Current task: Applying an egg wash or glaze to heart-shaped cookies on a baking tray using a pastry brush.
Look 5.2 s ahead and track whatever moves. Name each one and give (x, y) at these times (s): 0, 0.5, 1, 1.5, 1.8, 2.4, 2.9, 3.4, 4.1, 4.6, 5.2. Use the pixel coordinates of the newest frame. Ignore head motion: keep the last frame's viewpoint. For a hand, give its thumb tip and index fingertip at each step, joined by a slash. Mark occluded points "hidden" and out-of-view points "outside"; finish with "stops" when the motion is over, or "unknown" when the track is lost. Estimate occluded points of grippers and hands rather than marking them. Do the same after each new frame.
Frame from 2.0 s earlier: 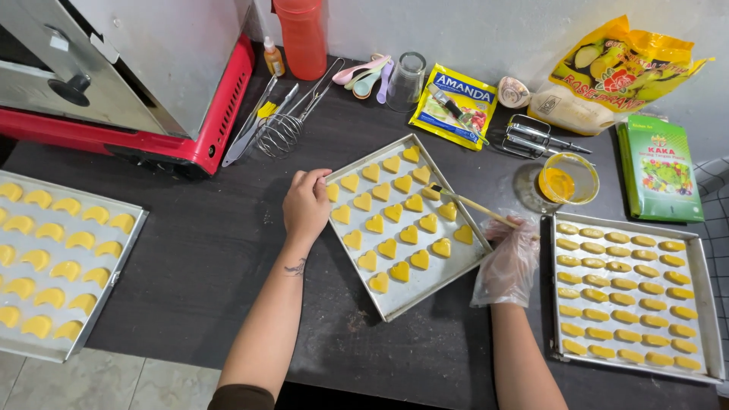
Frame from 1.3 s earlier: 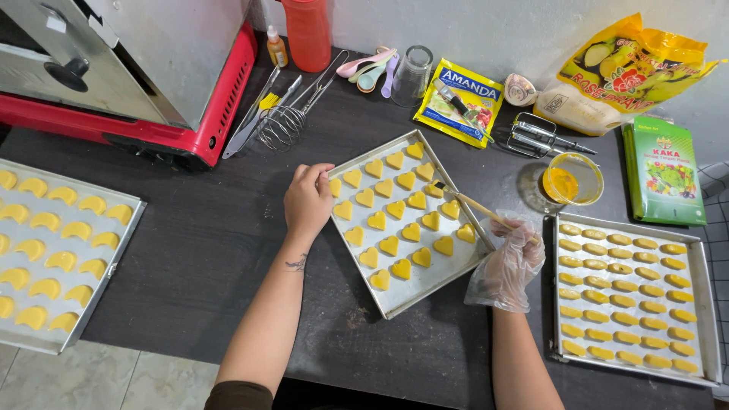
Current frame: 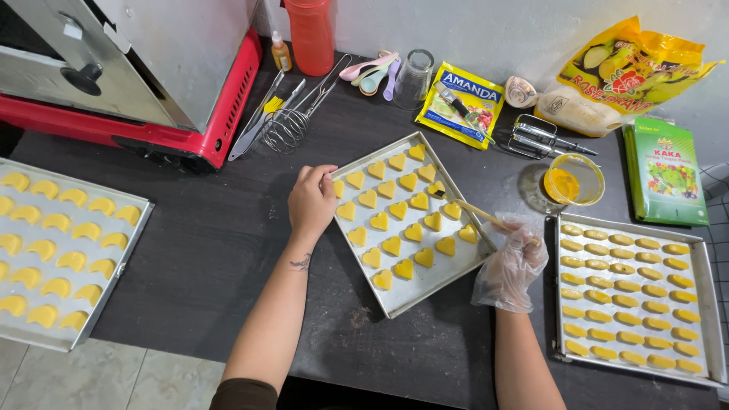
right hand: (527, 224)/(503, 226) (511, 219)/(500, 226) (518, 224)/(505, 235) (524, 229)/(507, 236) (518, 226)/(501, 237) (532, 224)/(527, 231) (524, 220)/(513, 228) (515, 223)/(504, 232) (516, 228)/(500, 239) (513, 232)/(500, 236) (501, 229)/(495, 237)

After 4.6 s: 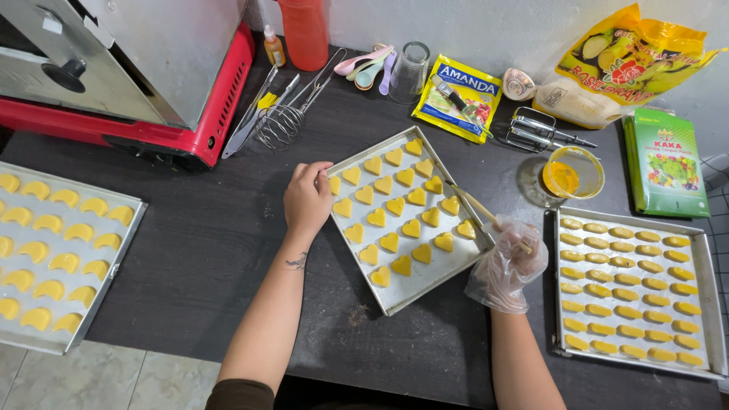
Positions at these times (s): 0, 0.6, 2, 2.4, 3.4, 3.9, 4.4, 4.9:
wooden-handled pastry brush: (483, 210) (475, 211) (581, 200) (577, 199) (597, 204) (582, 209) (567, 212) (454, 217)
baking tray of heart-shaped cookies: (404, 219) (404, 220) (403, 212) (407, 210) (411, 208) (412, 206) (412, 204) (411, 197)
right hand: (512, 226)/(499, 230) (500, 224)/(494, 232) (600, 236)/(593, 238) (592, 219)/(586, 220) (618, 238)/(601, 239) (634, 243)/(617, 240) (621, 242)/(611, 247) (513, 216)/(503, 225)

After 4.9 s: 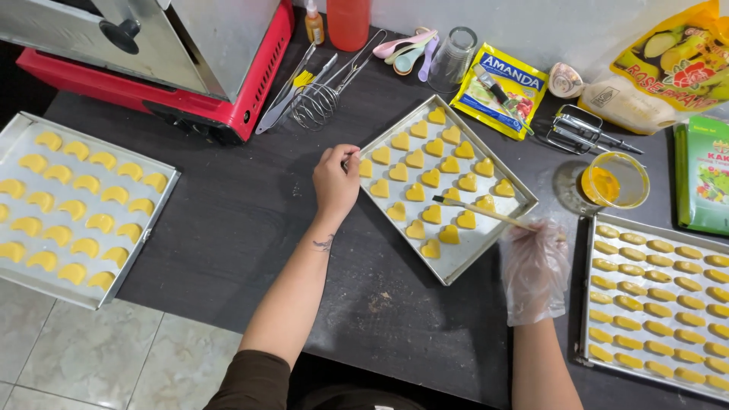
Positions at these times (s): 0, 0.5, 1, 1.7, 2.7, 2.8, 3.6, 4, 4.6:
wooden-handled pastry brush: (485, 213) (455, 222) (447, 222) (448, 220) (447, 221) (450, 219) (451, 219) (447, 223) (456, 222)
right hand: (549, 217)/(537, 225) (505, 222)/(485, 228) (493, 222)/(477, 229) (494, 220)/(478, 227) (490, 224)/(476, 229) (493, 220)/(480, 223) (493, 219)/(478, 220) (485, 221)/(472, 225) (504, 220)/(488, 226)

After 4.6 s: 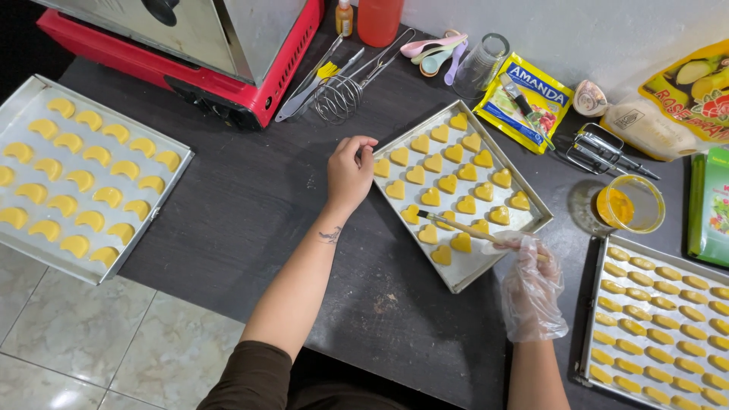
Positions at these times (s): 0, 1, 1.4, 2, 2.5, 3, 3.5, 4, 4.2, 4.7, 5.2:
wooden-handled pastry brush: (469, 230) (468, 237) (465, 233) (458, 236) (472, 237) (462, 233) (484, 235) (647, 234) (653, 235) (653, 231) (641, 230)
right hand: (519, 232)/(502, 237) (512, 240)/(494, 248) (507, 241)/(491, 248) (495, 246)/(481, 249) (520, 240)/(503, 247) (509, 237)/(493, 244) (541, 230)/(527, 234) (691, 284)/(672, 279) (681, 276)/(669, 266) (676, 270)/(671, 256) (660, 252)/(641, 248)

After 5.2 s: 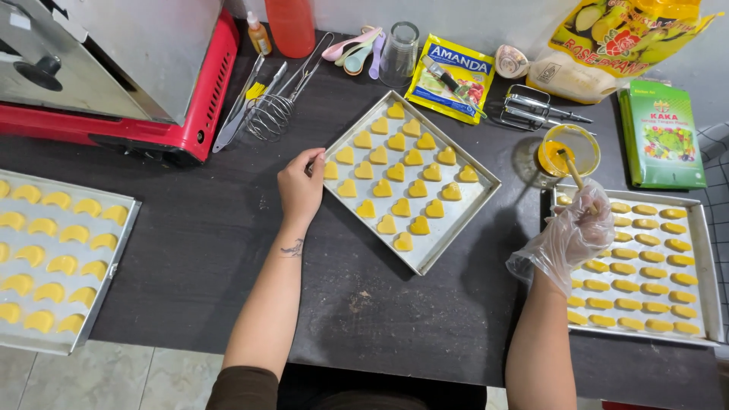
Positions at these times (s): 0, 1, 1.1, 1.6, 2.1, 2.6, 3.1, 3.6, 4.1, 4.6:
wooden-handled pastry brush: (575, 175) (580, 173) (582, 175) (577, 179) (576, 180) (463, 225) (454, 240) (454, 245) (449, 245) (437, 244)
right hand: (596, 192)/(580, 192) (602, 198)/(586, 197) (608, 202)/(597, 198) (619, 209)/(612, 212) (620, 211)/(617, 221) (525, 222)/(512, 229) (513, 226)/(497, 238) (509, 231)/(489, 245) (511, 234)/(490, 247) (500, 234)/(477, 250)

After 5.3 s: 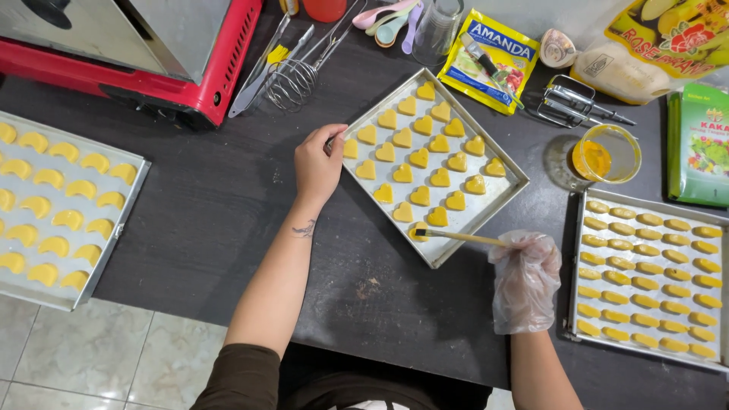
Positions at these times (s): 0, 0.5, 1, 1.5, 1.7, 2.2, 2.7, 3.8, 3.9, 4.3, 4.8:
wooden-handled pastry brush: (464, 237) (473, 242) (475, 235) (462, 231) (476, 230) (468, 231) (479, 236) (473, 234) (472, 240) (482, 244) (471, 226)
right hand: (537, 229)/(509, 246) (559, 238)/(521, 248) (560, 232)/(523, 245) (532, 218)/(506, 238) (540, 222)/(519, 236) (526, 224)/(506, 234) (552, 233)/(527, 243) (551, 237)/(519, 251) (550, 241)/(517, 253) (564, 238)/(532, 253) (535, 228)/(511, 236)

